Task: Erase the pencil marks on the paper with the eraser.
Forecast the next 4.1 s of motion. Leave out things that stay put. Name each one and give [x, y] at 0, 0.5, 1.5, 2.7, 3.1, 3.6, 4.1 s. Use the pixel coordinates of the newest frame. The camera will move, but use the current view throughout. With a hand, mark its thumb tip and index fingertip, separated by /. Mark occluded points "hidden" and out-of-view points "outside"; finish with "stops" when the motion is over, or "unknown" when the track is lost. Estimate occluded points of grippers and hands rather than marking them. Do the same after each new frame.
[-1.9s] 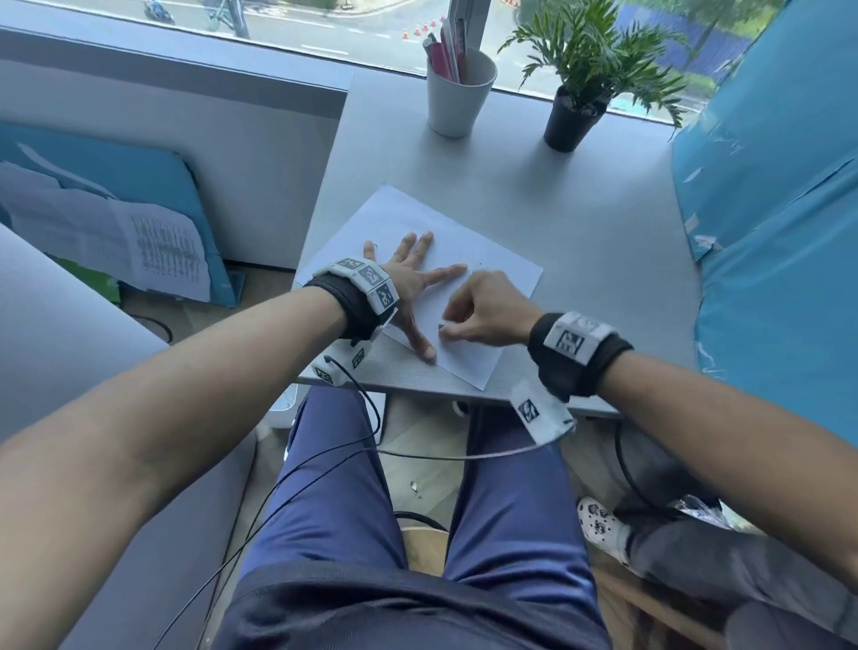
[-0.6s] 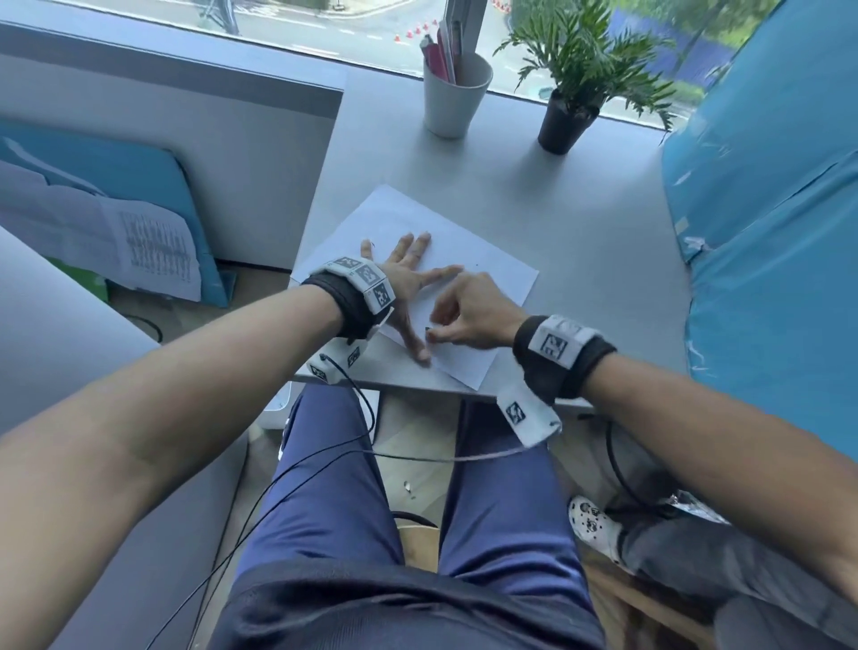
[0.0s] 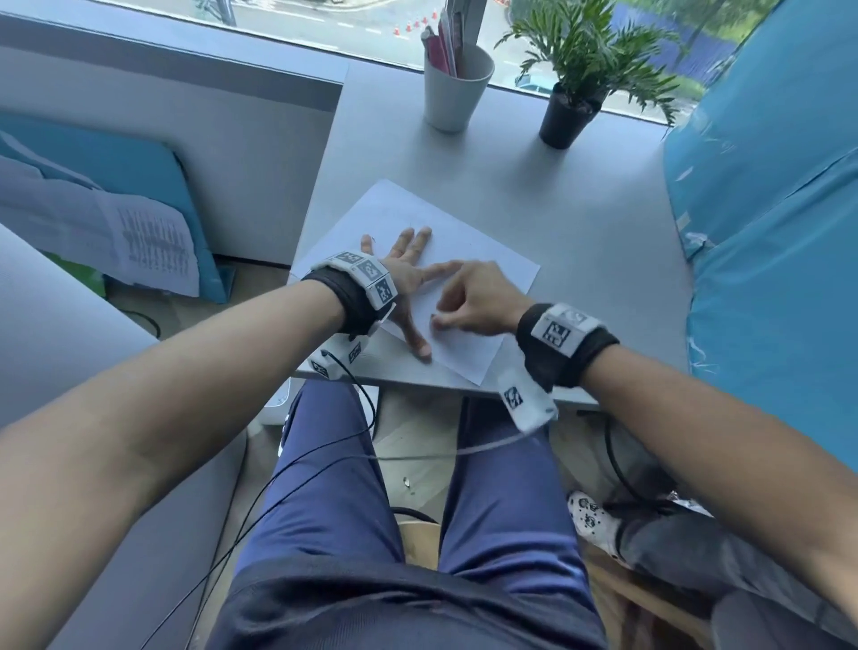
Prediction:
small white eraser: [434, 319] [425, 324] [420, 321] [424, 314] [434, 304] [439, 308] [456, 283]
left hand: [428, 364]/[458, 258] [427, 366]/[458, 258] [427, 366]/[449, 250] [427, 367]/[449, 250] [423, 366]/[448, 252] [424, 367]/[449, 251] [444, 345]/[452, 254]
right hand: [441, 319]/[453, 322] [433, 322]/[444, 329] [427, 319]/[435, 320] [431, 314]/[438, 314] [437, 308]/[446, 307] [444, 309]/[461, 314] [455, 287]/[456, 287]

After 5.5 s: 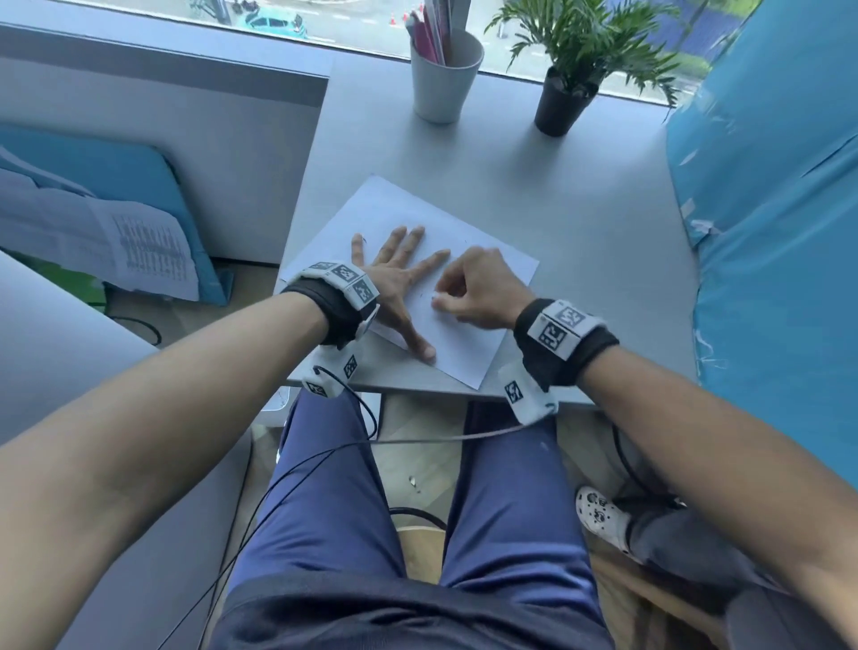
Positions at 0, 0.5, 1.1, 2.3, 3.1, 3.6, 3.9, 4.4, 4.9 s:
small white eraser: [436, 298] [451, 275] [433, 286] [470, 243] [492, 292] [492, 290] [491, 292] [448, 276] [520, 263]
left hand: [431, 362]/[446, 248] [429, 362]/[446, 250] [430, 362]/[444, 247] [431, 360]/[441, 243] [452, 354]/[478, 309] [474, 324]/[491, 268] [451, 328]/[456, 237] [450, 330]/[454, 233] [458, 325]/[456, 234]
right hand: [441, 302]/[446, 305] [451, 278]/[456, 280] [440, 285]/[444, 289] [472, 244]/[476, 247] [489, 297]/[494, 296] [489, 298]/[496, 296] [492, 297]/[495, 296] [451, 275]/[455, 275] [520, 268]/[521, 271]

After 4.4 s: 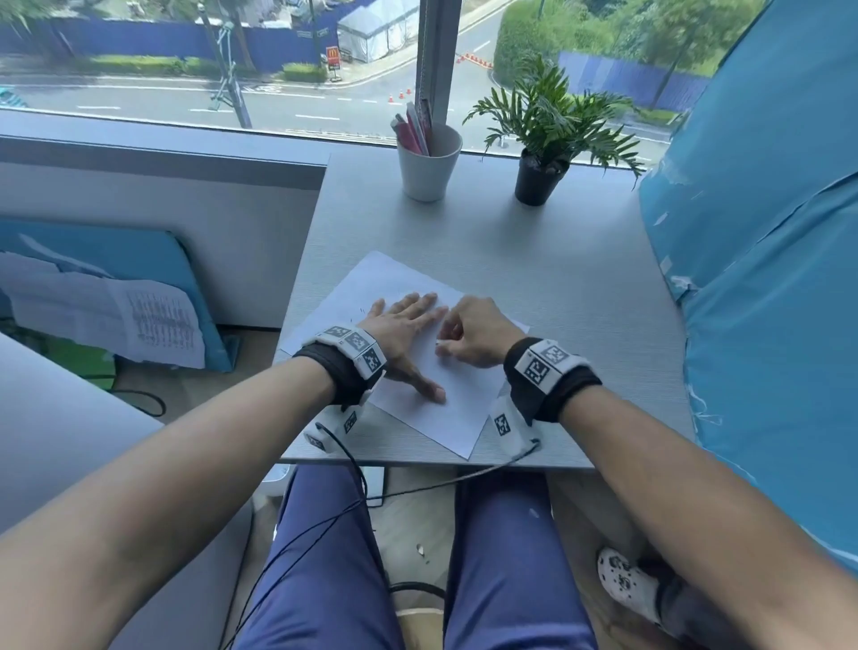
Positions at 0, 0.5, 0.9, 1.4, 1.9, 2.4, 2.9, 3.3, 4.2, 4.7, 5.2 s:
small white eraser: [438, 346] [508, 329] [507, 329] [507, 330] [502, 330] [422, 298] [417, 301] [412, 306] [417, 281] [414, 329] [400, 339]
left hand: [443, 399]/[444, 303] [450, 394]/[445, 304] [481, 400]/[493, 344] [484, 384]/[494, 335] [430, 357]/[414, 280] [430, 359]/[410, 276] [429, 357]/[411, 276] [429, 358]/[410, 276] [428, 359]/[413, 277] [418, 373]/[411, 282] [416, 385]/[407, 292]
right hand: [441, 345]/[446, 345] [509, 334]/[510, 337] [506, 332]/[508, 332] [504, 333]/[506, 332] [502, 329]/[503, 332] [424, 299]/[426, 300] [419, 300]/[423, 300] [416, 309]/[419, 309] [416, 283]/[422, 282] [417, 332]/[417, 330] [405, 342]/[412, 346]

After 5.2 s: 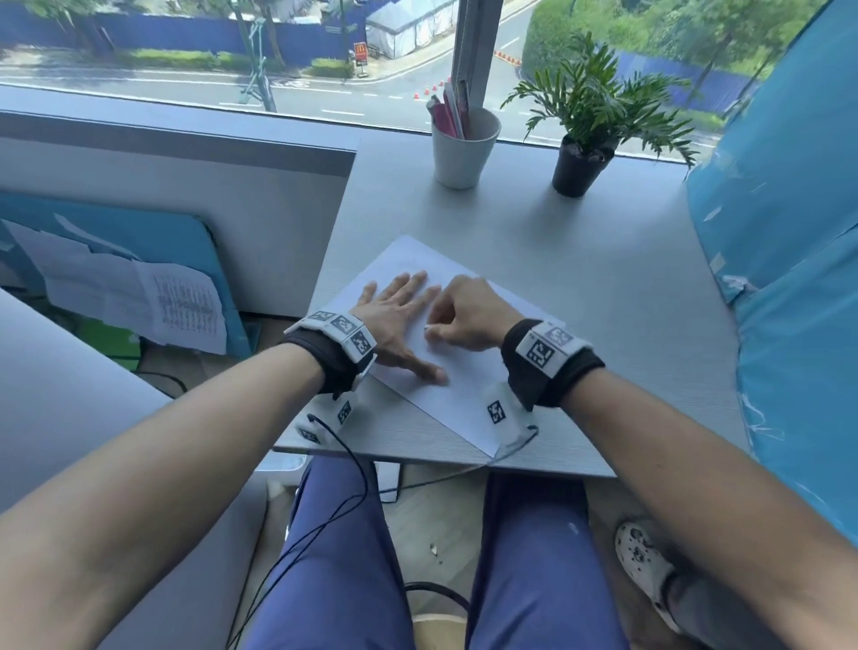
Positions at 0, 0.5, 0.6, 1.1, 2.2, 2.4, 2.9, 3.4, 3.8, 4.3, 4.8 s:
small white eraser: [429, 330] [438, 294] [435, 295] [421, 342] [510, 337] [509, 338] [510, 338] [421, 365] [422, 361] [408, 375] [420, 376]
left hand: [444, 378]/[437, 281] [446, 380]/[435, 283] [446, 380]/[433, 282] [445, 381]/[434, 280] [454, 404]/[476, 347] [436, 351]/[432, 289] [428, 403]/[420, 300] [430, 421]/[431, 304] [432, 421]/[433, 306] stops
right hand: [434, 333]/[442, 337] [438, 299]/[444, 296] [435, 297]/[442, 299] [429, 341]/[437, 349] [507, 347]/[512, 343] [507, 347]/[513, 344] [508, 346]/[509, 343] [422, 364]/[431, 369] [425, 359]/[430, 360] [414, 374]/[423, 380] [425, 375]/[435, 380]

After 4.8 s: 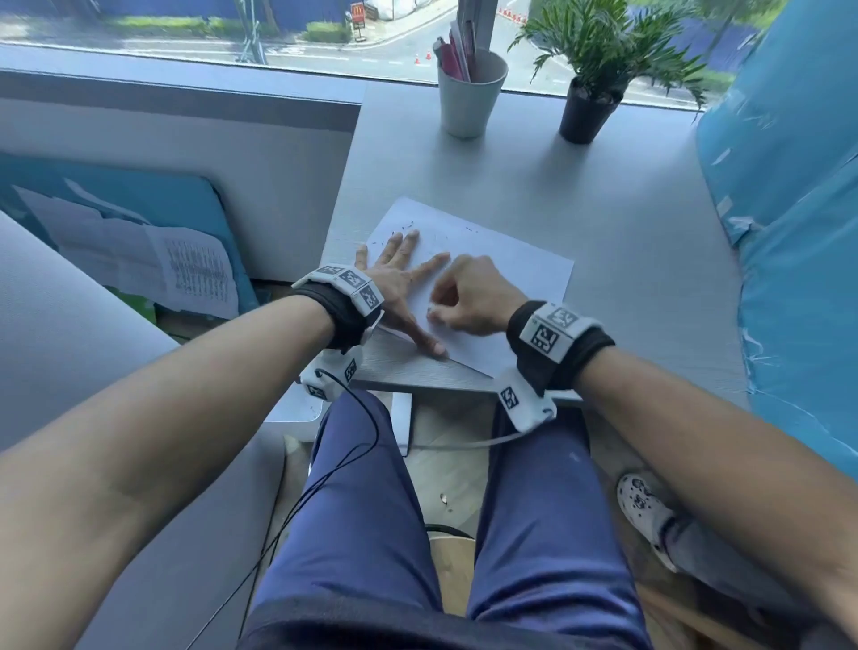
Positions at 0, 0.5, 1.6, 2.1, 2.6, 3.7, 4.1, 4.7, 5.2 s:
small white eraser: [430, 312] [442, 303] [499, 287] [503, 289] [502, 292] [506, 304] [449, 227] [432, 237] [432, 232]
left hand: [443, 356]/[444, 251] [444, 355]/[445, 250] [461, 320]/[480, 278] [478, 371]/[493, 310] [483, 356]/[477, 272] [442, 303]/[450, 231] [438, 323]/[433, 216] [440, 311]/[427, 212] [442, 309]/[427, 210]
right hand: [436, 311]/[445, 315] [444, 302]/[447, 302] [499, 293]/[504, 293] [505, 295]/[509, 294] [503, 295]/[507, 294] [505, 306]/[511, 306] [449, 231]/[455, 230] [434, 238]/[437, 237] [433, 230]/[434, 229]

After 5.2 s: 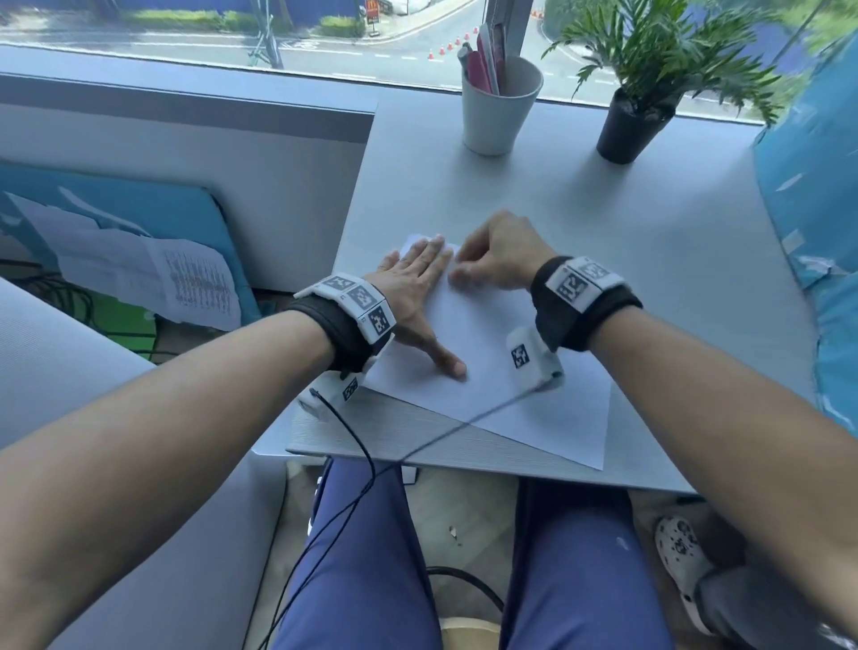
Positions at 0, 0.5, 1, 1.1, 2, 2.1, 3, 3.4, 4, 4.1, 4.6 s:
small white eraser: [454, 273] [468, 255] [457, 297] [452, 335] [446, 311] [458, 266] [537, 330] [543, 332] [541, 332] [541, 331] [514, 326]
left hand: [465, 371]/[448, 245] [465, 374]/[459, 249] [465, 374]/[458, 250] [463, 376]/[457, 251] [464, 378]/[458, 249] [464, 378]/[458, 249] [472, 289]/[480, 233] [468, 321]/[474, 266] [504, 301]/[485, 233] [519, 358]/[518, 276] [444, 386]/[432, 282]
right hand: [455, 272]/[457, 269] [468, 258]/[471, 256] [460, 300]/[463, 298] [458, 342]/[457, 336] [450, 309]/[453, 305] [458, 271]/[464, 272] [534, 337]/[542, 339] [539, 339]/[547, 341] [540, 338]/[548, 339] [539, 338]/[547, 339] [518, 327]/[517, 326]

